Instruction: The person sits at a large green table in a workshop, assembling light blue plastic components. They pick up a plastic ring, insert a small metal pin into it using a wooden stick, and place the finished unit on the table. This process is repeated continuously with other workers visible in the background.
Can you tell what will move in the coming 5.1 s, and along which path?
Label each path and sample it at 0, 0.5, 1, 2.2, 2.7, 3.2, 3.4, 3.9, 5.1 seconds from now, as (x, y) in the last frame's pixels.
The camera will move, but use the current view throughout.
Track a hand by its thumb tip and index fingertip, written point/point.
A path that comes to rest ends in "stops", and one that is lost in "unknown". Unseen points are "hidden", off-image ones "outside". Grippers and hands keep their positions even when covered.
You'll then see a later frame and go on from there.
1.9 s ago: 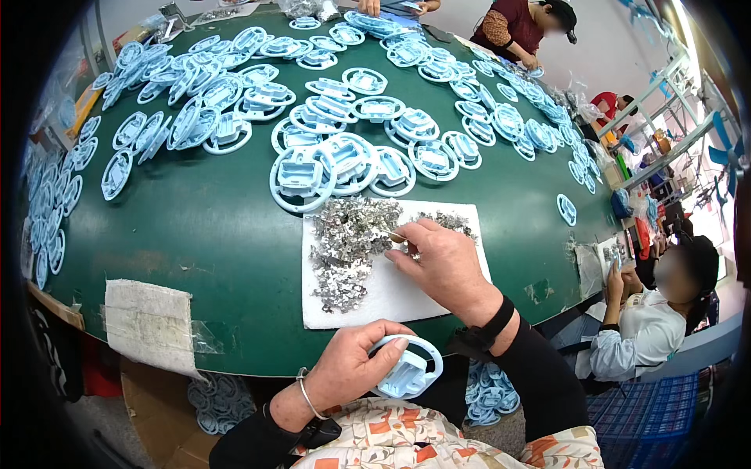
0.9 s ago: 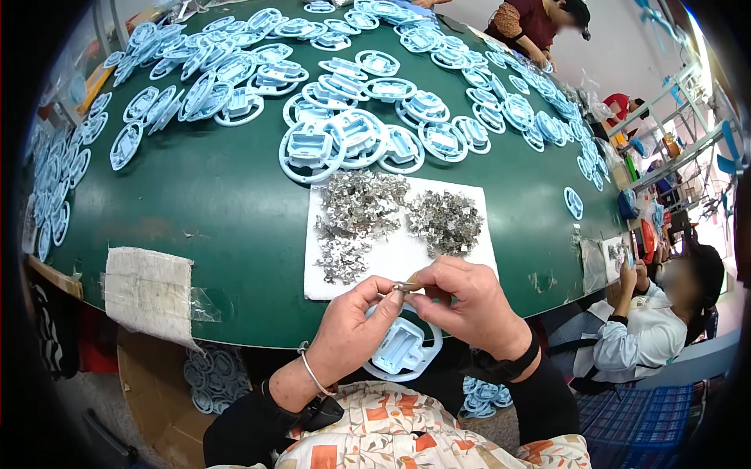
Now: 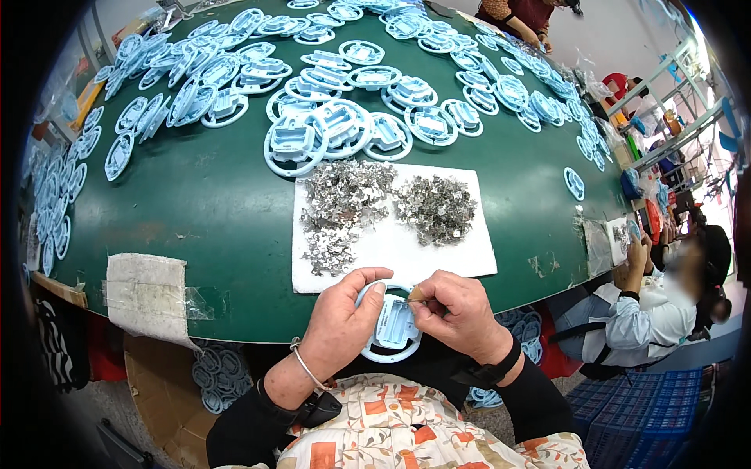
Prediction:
light blue plastic ring: (388, 322) (387, 320) (388, 321) (404, 324) (371, 313) (422, 309) (421, 332) (411, 313) (402, 291)
thin metal pick tool: (415, 301) (416, 285) hidden (457, 288) (397, 332) (420, 292) (428, 278) (444, 247) (448, 282)
left hand: (380, 289)/(388, 279) (389, 294)/(389, 282) (381, 287)/(387, 279) (385, 301)/(405, 276) (373, 285)/(405, 282) (390, 305)/(391, 269) (423, 313)/(419, 293) (413, 294)/(403, 282) (405, 291)/(387, 261)
right hand: (414, 308)/(418, 302) (419, 307)/(420, 293) (436, 322)/(410, 297) (451, 303)/(430, 299) (398, 337)/(386, 303) (440, 339)/(438, 325) (448, 327)/(442, 324) (443, 254)/(449, 249) (451, 291)/(455, 285)

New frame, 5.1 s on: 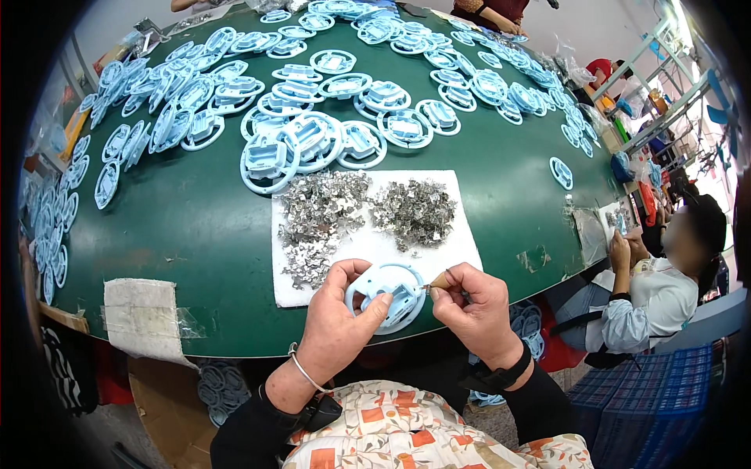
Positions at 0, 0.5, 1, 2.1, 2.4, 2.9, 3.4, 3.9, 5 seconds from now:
light blue plastic ring: (385, 298) (383, 295) (386, 295) (358, 320) (386, 348) (369, 352) (360, 311) (362, 315) (365, 315)
thin metal pick tool: (429, 286) (415, 285) (428, 284) hidden hidden (345, 264) (397, 276) (369, 295) (377, 294)
small metal clip: (420, 287) (403, 281) hidden hidden hidden hidden hidden hidden hidden
small metal clip: hidden hidden hidden hidden hidden hidden (386, 278) (353, 295) (366, 297)
left hand: (388, 297)/(368, 269) (388, 293)/(366, 266) (387, 293)/(370, 261) (349, 295)/(381, 299) (374, 325)/(385, 303) (369, 341)/(369, 310) (356, 308)/(348, 273) (358, 313)/(347, 272) (362, 313)/(349, 273)
right hand: (434, 294)/(437, 289) (411, 294)/(418, 290) (421, 291)/(424, 275) (387, 309)/(392, 279) (406, 313)/(406, 293) (346, 275)/(347, 263) (396, 281)/(399, 279) (381, 303)/(382, 292) (399, 315)/(385, 291)

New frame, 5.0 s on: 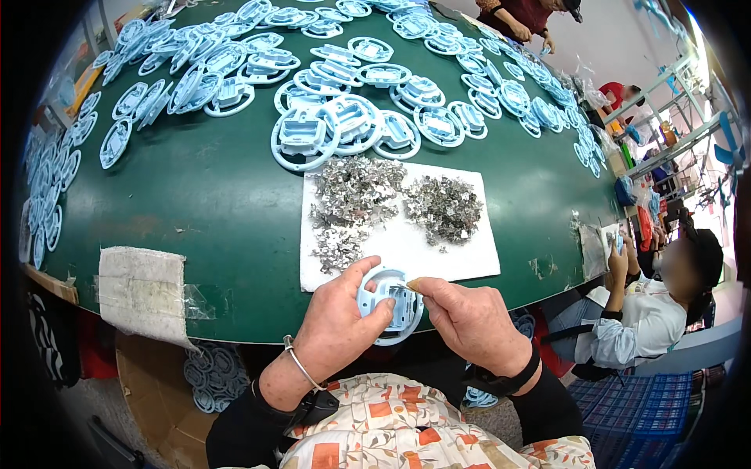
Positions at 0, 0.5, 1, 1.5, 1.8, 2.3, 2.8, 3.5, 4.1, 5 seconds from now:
light blue plastic ring: (390, 306) (390, 306) (390, 307) (392, 306) (390, 307) (410, 313) (406, 322) (379, 339) (188, 393) hidden
light blue plastic ring: (305, 138) (305, 138) (305, 138) (305, 138) (305, 138) (305, 138) (305, 138) (305, 138) (305, 138) (309, 112)
thin metal pick tool: (405, 286) hidden hidden hidden hidden (449, 276) (474, 283) (452, 271) (470, 243) (459, 258)
left hand: (388, 304)/(375, 262) (388, 303)/(376, 263) (387, 304)/(376, 264) (388, 304)/(377, 263) (388, 302)/(376, 263) (404, 308)/(400, 267) (412, 306)/(431, 284) (377, 317)/(434, 306) (182, 385)/(190, 375) (329, 110)/(300, 85)
right hand: (425, 309)/(414, 283) (436, 308)/(410, 282) (436, 310)/(410, 282) (435, 308)/(413, 285) (430, 305)/(415, 295) (447, 295)/(438, 282) (473, 305)/(452, 300) (444, 293)/(425, 280) (466, 257)/(449, 253) (454, 268)/(440, 265)

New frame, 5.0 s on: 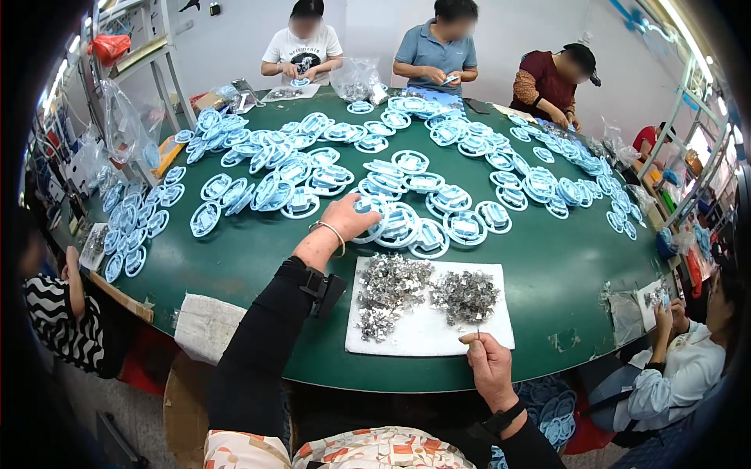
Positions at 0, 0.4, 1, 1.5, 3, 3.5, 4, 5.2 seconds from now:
light blue plastic ring: (365, 219) (415, 264) (441, 333) (421, 380) (421, 384) (420, 384) (419, 381) (421, 365)
thin metal pick tool: (479, 334) (490, 326) (490, 331) (473, 334) (435, 302) (418, 307) (446, 325) (457, 358)
small metal clip: hidden hidden hidden hidden hidden hidden (429, 339) (445, 357)
left hand: (380, 218)/(358, 196) (419, 290)/(421, 220) (417, 334)/(420, 311) (427, 362)/(429, 360) (425, 355)/(430, 361) (422, 349)/(427, 356) (423, 346)/(427, 347) (421, 337)/(427, 336)
right hand: (473, 342)/(463, 340) (474, 329)/(466, 320) (471, 343)/(458, 337) (470, 338)/(473, 330) (436, 313)/(441, 311) (420, 317)/(425, 314) (439, 343)/(440, 338) (459, 363)/(460, 358)

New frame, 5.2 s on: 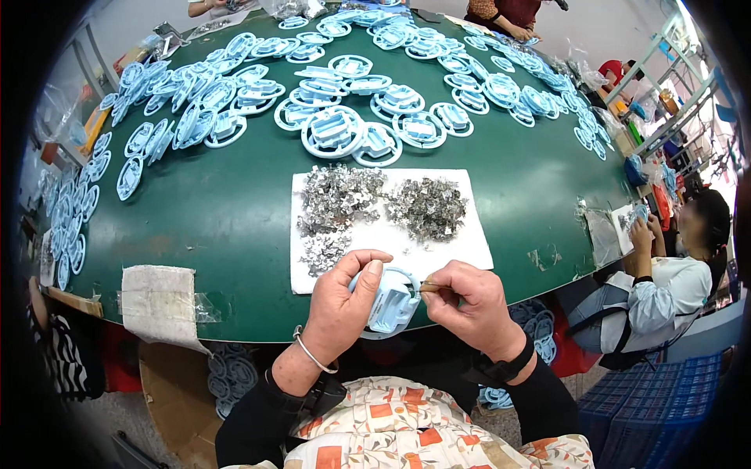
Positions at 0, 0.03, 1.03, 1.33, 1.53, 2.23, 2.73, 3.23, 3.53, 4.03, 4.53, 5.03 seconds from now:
light blue plastic ring: (384, 301) (383, 301) (386, 306) (386, 307) (386, 307) (386, 305) (414, 315) (376, 296) (411, 303) (401, 314) (408, 318) (401, 320)
thin metal pick tool: (427, 288) (426, 288) hidden hidden hidden (436, 273) (440, 273) (392, 327) (408, 295) (430, 250) (443, 257) (441, 256)
left hand: (377, 266)/(386, 264) (377, 264)/(385, 261) (378, 269)/(384, 263) (377, 269)/(385, 262) (380, 271)/(385, 264) (374, 265)/(386, 255) (391, 297)/(411, 264) (380, 276)/(410, 267) (382, 293)/(392, 266) (398, 292)/(399, 281) (417, 287)/(414, 283) (412, 284)/(408, 280)
right hand: (430, 293)/(430, 288) (427, 294)/(427, 288) (426, 306)/(408, 278) (429, 307)/(409, 280) (432, 311)/(408, 281) (430, 292)/(424, 273) (443, 289)/(423, 289) (401, 329)/(386, 297) (426, 337)/(427, 316) (436, 258)/(436, 249) (426, 278)/(430, 277) (424, 278)/(422, 279)

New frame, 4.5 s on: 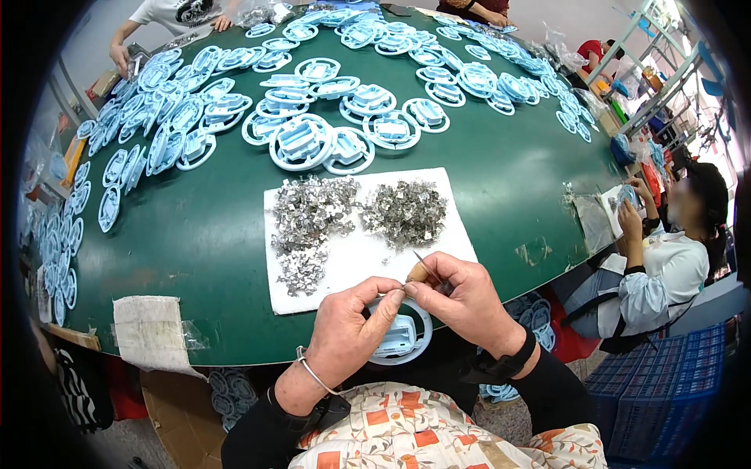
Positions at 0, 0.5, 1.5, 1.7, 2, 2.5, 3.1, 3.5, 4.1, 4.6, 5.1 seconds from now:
light blue plastic ring: (394, 329) (387, 333) (382, 300) (380, 300) (378, 303) (387, 311) (362, 321) (371, 331) (358, 366) (355, 313) (371, 313)
thin metal pick tool: (425, 265) (422, 265) (423, 288) (411, 286) (405, 292) (429, 270) (419, 274) (412, 276) (331, 286) (369, 297) (377, 295)
left hand: (401, 298)/(398, 293) (394, 296)/(391, 290) (376, 294)/(365, 268) (376, 293)/(362, 267) (376, 293)/(363, 267) (377, 300)/(369, 270) (355, 290)/(387, 286) (360, 303)/(389, 299) (351, 355)/(359, 325) (347, 305)/(352, 281) (355, 292)/(367, 276)
right hand: (409, 289)/(414, 286) (405, 290)/(404, 290) (424, 294)/(426, 289) (409, 294)/(412, 285) (405, 296)/(407, 285) (412, 288)/(411, 282) (402, 307)/(395, 280) (392, 307)/(388, 287) (344, 295)/(339, 283) (378, 297)/(380, 291) (384, 300)/(382, 291)

